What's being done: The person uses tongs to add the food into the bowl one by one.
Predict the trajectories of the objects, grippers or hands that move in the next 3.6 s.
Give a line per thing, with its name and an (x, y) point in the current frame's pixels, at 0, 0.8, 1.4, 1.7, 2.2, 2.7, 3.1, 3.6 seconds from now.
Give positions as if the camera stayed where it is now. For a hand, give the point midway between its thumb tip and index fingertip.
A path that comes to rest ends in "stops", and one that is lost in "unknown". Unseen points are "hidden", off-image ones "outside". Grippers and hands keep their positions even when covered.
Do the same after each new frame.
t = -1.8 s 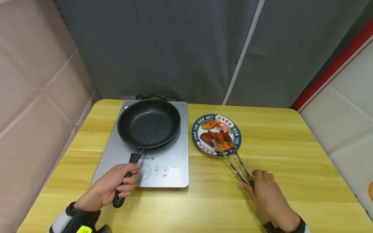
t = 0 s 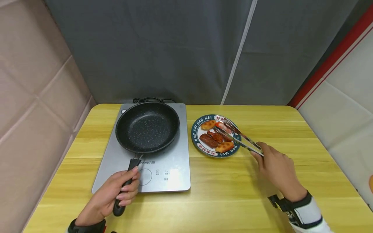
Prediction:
metal tongs: (239, 138) (231, 126) (229, 127) (229, 127) (230, 128) (225, 119) (210, 113) (184, 115)
golden chicken wing: (208, 125) (208, 125) (207, 125) (207, 125) (207, 124) (200, 114) (185, 109) (160, 114)
right hand: (256, 150) (245, 130) (243, 130) (243, 130) (244, 131) (240, 122) (226, 116) (201, 117)

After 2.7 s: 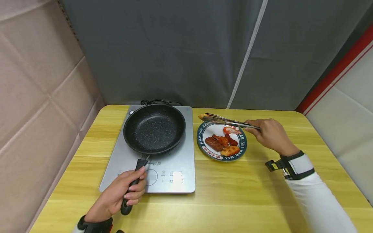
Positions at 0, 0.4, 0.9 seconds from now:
metal tongs: (231, 122) (216, 116) (191, 117)
golden chicken wing: (206, 117) (191, 111) (167, 116)
right hand: (246, 126) (233, 120) (207, 119)

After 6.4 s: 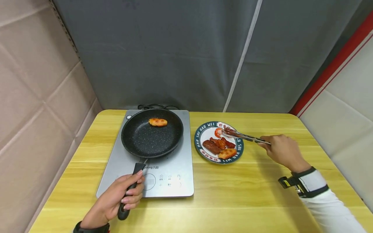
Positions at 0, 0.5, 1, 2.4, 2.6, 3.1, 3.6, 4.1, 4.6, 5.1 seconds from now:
metal tongs: (245, 137) (245, 133) (240, 125) (175, 131) (172, 131) (168, 128) (166, 129) (171, 124) (187, 120) (212, 124)
red and white shrimp: (222, 132) (221, 129) (213, 118) (149, 130) (147, 131) (145, 129) stops
right hand: (262, 144) (261, 141) (258, 132) (189, 135) (184, 135) (179, 132) (177, 132) (183, 129) (202, 126) (225, 130)

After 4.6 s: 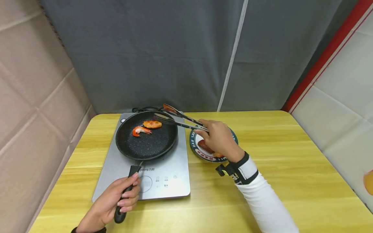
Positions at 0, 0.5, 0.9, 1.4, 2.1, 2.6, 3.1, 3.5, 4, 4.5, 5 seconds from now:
metal tongs: (182, 120) (206, 123) (224, 130) (241, 141) (246, 147) (245, 147) (244, 147) (245, 146) (242, 140) (223, 131) (195, 134)
dark red meat piece: (224, 142) (224, 142) (224, 142) (224, 142) (224, 142) (224, 142) (224, 141) (222, 138) (218, 131) (194, 122) (166, 130)
right hand: (196, 126) (220, 129) (235, 139) (254, 149) (258, 154) (258, 154) (257, 155) (258, 154) (258, 149) (239, 139) (210, 139)

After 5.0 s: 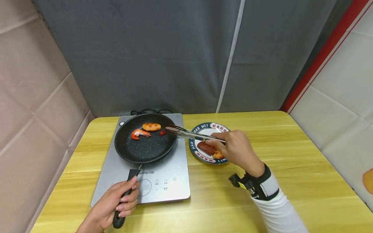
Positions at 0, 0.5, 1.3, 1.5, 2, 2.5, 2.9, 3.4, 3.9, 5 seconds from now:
metal tongs: (194, 135) (170, 139) (157, 143) (154, 143) (160, 138) (160, 143) (157, 143) (155, 144) (181, 134) (234, 145)
dark red meat piece: (165, 133) (145, 141) (133, 146) stops
right hand: (209, 141) (185, 143) (168, 146) (167, 146) (172, 141) (174, 146) (169, 146) (167, 146) (197, 142) (246, 152)

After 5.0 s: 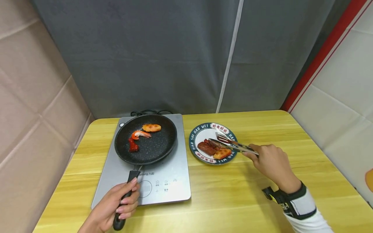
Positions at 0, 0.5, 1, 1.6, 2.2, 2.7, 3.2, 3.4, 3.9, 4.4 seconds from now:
metal tongs: (234, 145) (234, 144) (235, 146) (235, 144) (226, 133) (199, 133) (171, 140) (167, 140) (163, 139) (163, 140)
orange-brown chicken drumstick: (214, 144) (214, 144) (215, 143) (215, 139) (205, 127) (173, 127) (149, 140) (147, 141) stops
right hand: (247, 152) (247, 153) (247, 153) (248, 150) (243, 140) (215, 140) (186, 146) (182, 145) (177, 142) (178, 143)

